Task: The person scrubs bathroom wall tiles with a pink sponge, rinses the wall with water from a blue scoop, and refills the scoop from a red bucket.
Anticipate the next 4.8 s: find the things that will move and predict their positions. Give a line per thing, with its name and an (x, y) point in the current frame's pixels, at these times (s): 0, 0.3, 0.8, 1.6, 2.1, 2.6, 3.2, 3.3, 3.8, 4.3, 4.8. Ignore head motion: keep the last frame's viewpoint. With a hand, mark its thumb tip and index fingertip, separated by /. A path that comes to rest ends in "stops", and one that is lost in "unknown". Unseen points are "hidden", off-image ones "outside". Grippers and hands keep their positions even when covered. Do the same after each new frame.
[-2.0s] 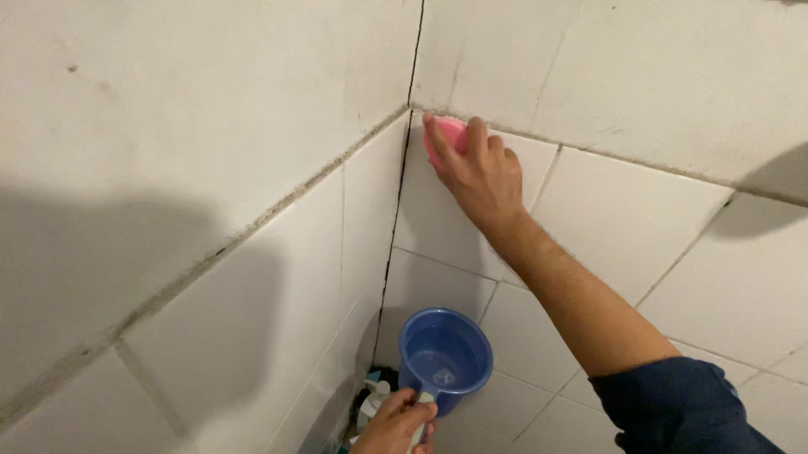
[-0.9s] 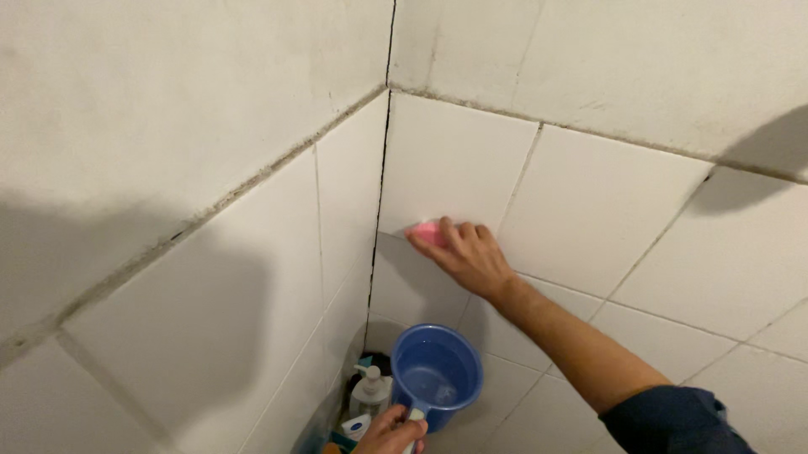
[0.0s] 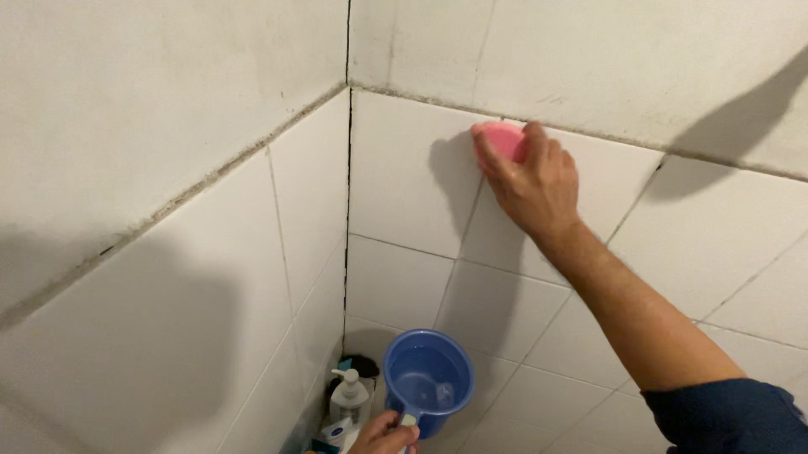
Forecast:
pink oval scrubber: (502, 143) (463, 204) (455, 185) (395, 248) (500, 189) (430, 288) (529, 248) (496, 277) (648, 216) (507, 312) (688, 251)
blue water scoop: (427, 380) (427, 379) (428, 375) (404, 366) (390, 353) (391, 351) (409, 344) (414, 343) (423, 338) (447, 339) (462, 336)
left hand: (411, 429)/(409, 430) (415, 425)/(414, 428) (416, 423)/(414, 424) (395, 414)/(388, 418) (379, 396)/(376, 399) (381, 393)/(375, 394) (396, 385)/(390, 389) (400, 382)/(393, 387) (409, 377)/(401, 381) (433, 377)/(426, 382) (450, 374)/(440, 376)
right hand: (489, 160)/(476, 129) (468, 220)/(439, 199) (455, 205)/(434, 177) (411, 261)/(374, 247) (484, 202)/(482, 174) (443, 301)/(412, 289) (517, 260)/(515, 240) (494, 297)/(479, 278) (606, 230)/(640, 200) (515, 325)/(490, 309) (651, 260)/(689, 238)

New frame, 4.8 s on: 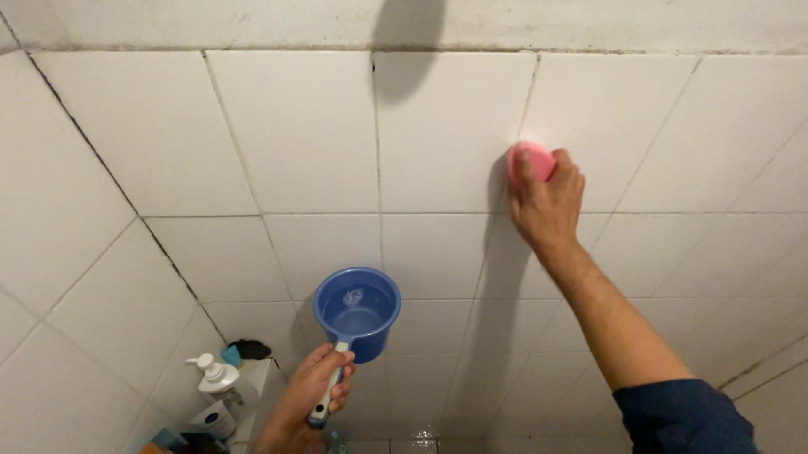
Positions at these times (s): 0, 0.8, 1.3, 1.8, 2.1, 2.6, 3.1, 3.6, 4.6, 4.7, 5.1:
pink oval scrubber: (533, 163) (584, 154) (501, 267) (568, 248) (692, 155) (653, 162) (602, 204) (680, 153) (609, 226) (583, 246) (613, 242)
blue water scoop: (356, 314) (398, 301) (435, 293) (454, 293) (455, 293) (460, 286) (469, 285) (462, 289) (484, 290) (489, 291) (509, 293)
left hand: (348, 354)/(342, 359) (389, 341)/(381, 348) (428, 334)/(422, 341) (446, 336)/(446, 341) (448, 338)/(440, 342) (449, 330)/(450, 333) (456, 328)/(456, 330) (445, 332)/(447, 332) (475, 337)/(474, 338) (481, 336)/(480, 339) (501, 336)/(504, 339)
right hand: (513, 182)/(519, 149) (565, 176)/(569, 140) (504, 290)/(485, 276) (568, 269)/(555, 254) (654, 175)/(689, 138) (626, 177)/(644, 146) (593, 224)/(583, 200) (641, 173)/(672, 136) (590, 239)/(596, 219) (570, 263)/(566, 247) (606, 262)/(595, 251)

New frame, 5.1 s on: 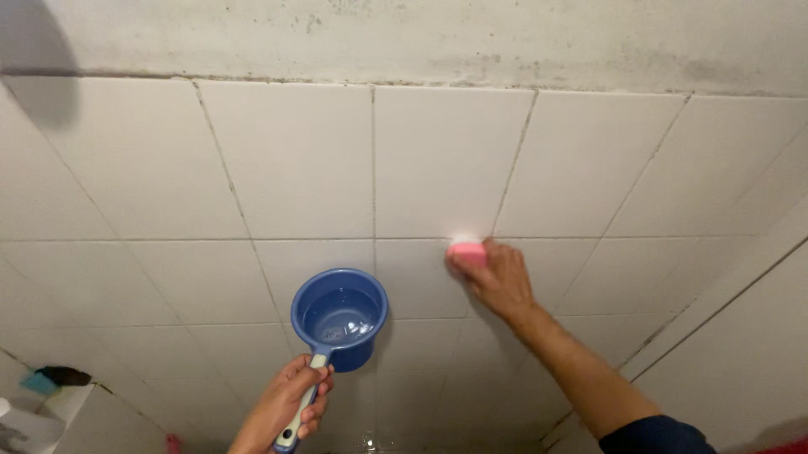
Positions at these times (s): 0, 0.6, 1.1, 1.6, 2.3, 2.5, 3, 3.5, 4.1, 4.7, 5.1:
pink oval scrubber: (468, 253) (448, 292) (504, 226) (447, 291) (517, 238) (467, 289) (543, 248) (491, 280) (580, 253) (602, 276) (559, 274)
blue water scoop: (338, 319) (352, 317) (354, 314) (364, 318) (377, 317) (379, 317) (399, 316) (411, 312) (414, 317) (417, 322) (421, 321)
left hand: (322, 370)/(329, 372) (336, 367)/(340, 371) (340, 354)/(342, 368) (353, 360)/(353, 369) (365, 359)/(363, 368) (368, 359)/(365, 371) (386, 360)/(378, 372) (394, 353)/(389, 365) (397, 359)/(392, 371) (403, 366)/(401, 377) (409, 367)/(406, 376)
right hand: (463, 274)/(451, 263) (463, 309)/(433, 300) (485, 241)/(481, 210) (449, 309)/(429, 298) (495, 249)/(506, 228) (464, 307)/(450, 294) (523, 255)/(530, 227) (480, 299)/(477, 276) (558, 260)/(603, 246) (578, 276)/(628, 271) (541, 283)/(568, 259)

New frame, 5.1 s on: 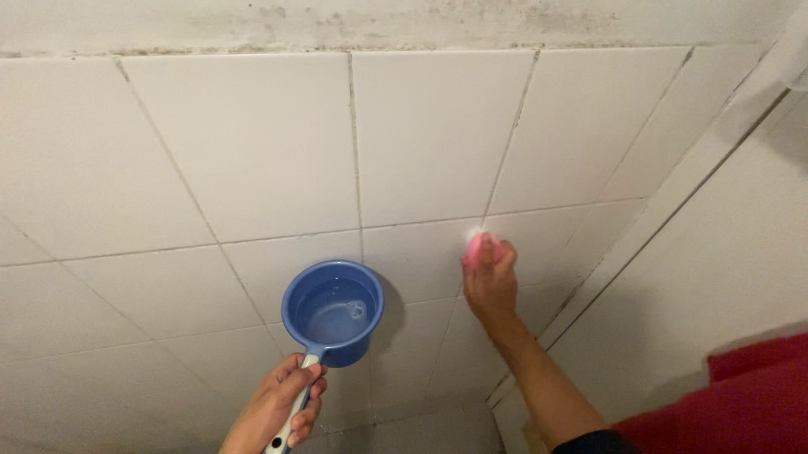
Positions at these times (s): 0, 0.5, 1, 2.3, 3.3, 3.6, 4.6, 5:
pink oval scrubber: (484, 248) (497, 207) (626, 92) (458, 260) (522, 263) (525, 280) (478, 279) (367, 294)
blue water scoop: (332, 314) (342, 309) (353, 296) (320, 304) (298, 312) (300, 319) (253, 340) (211, 350)
left hand: (317, 367)/(316, 376) (329, 365)/(331, 369) (343, 352)/(343, 358) (312, 356)/(308, 365) (291, 364)/(290, 368) (291, 369)/(293, 373) (237, 392)/(236, 398) (195, 404)/(193, 413)
right hand: (467, 259)/(491, 232) (472, 218)/(494, 183) (585, 102)/(647, 63) (452, 267)/(447, 250) (501, 265)/(543, 259) (530, 271)/(544, 284) (472, 270)/(502, 278) (354, 300)/(374, 291)

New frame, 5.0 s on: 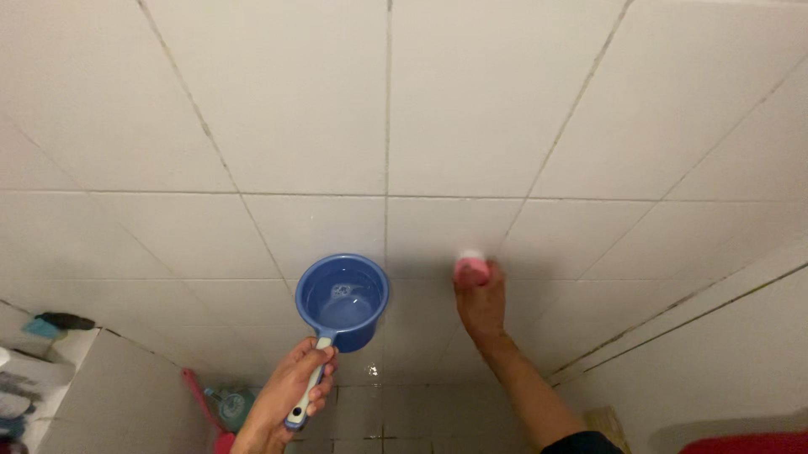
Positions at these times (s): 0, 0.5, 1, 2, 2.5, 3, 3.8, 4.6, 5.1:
pink oval scrubber: (472, 267) (458, 187) (367, 256) (293, 147) (252, 244) (273, 217) (322, 209) (374, 209) (390, 177)
blue water scoop: (342, 301) (306, 309) (277, 322) (225, 352) (213, 368) (214, 354) (227, 346) (247, 333) (257, 326)
left hand: (330, 350)/(326, 357) (297, 361)/(292, 367) (272, 376)/(268, 381) (228, 407)/(226, 410) (219, 420)/(219, 427) (221, 407)/(222, 412) (233, 396)/(232, 400) (254, 380)/(251, 386) (260, 372)/(256, 375)
right hand: (459, 272)/(478, 265) (442, 205)/(432, 179) (384, 263)/(347, 261) (306, 169)/(258, 138) (279, 254)/(220, 250) (296, 231)/(243, 223) (328, 224)/(292, 210) (381, 227)/(349, 213) (390, 201)/(360, 181)

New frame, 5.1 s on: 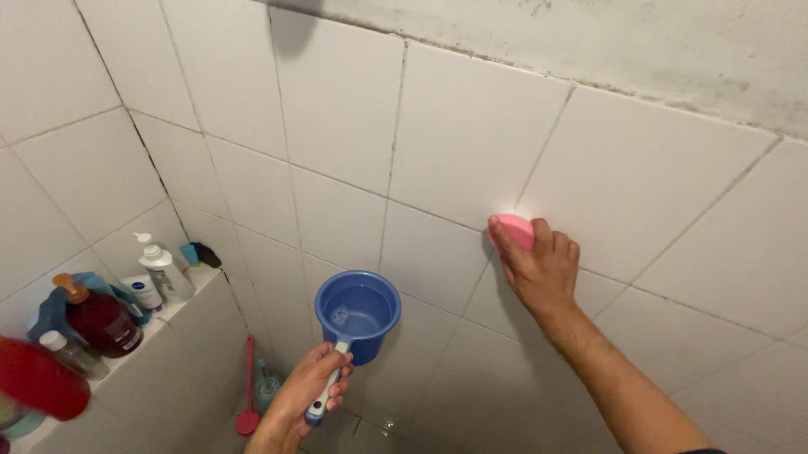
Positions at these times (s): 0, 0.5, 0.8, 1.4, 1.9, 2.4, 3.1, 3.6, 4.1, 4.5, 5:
pink oval scrubber: (513, 232) (436, 295) (418, 220) (326, 214) (284, 247) (251, 202) (357, 247) (455, 274) (548, 347) (522, 376) (578, 400)
blue water scoop: (357, 317) (333, 319) (309, 314) (265, 311) (237, 309) (223, 305) (266, 298) (295, 309) (333, 318) (357, 333) (374, 337)
left hand: (347, 356)/(342, 358) (316, 361)/(314, 363) (294, 352)/(291, 357) (249, 350)/(246, 355) (222, 349)/(222, 352) (206, 343)/(209, 347) (249, 332)/(247, 339) (274, 344)/(269, 351) (307, 351)/(310, 356) (329, 367)/(333, 372) (354, 372)/(354, 381)
right hand: (503, 253)/(488, 226) (454, 313)/(418, 294) (418, 243)/(399, 213) (342, 236)/(305, 212) (300, 261)/(267, 247) (270, 220)/(229, 199) (367, 265)/(337, 246) (444, 279)/(447, 264) (526, 339)/(576, 353) (534, 372)/(531, 386) (596, 401)/(577, 396)

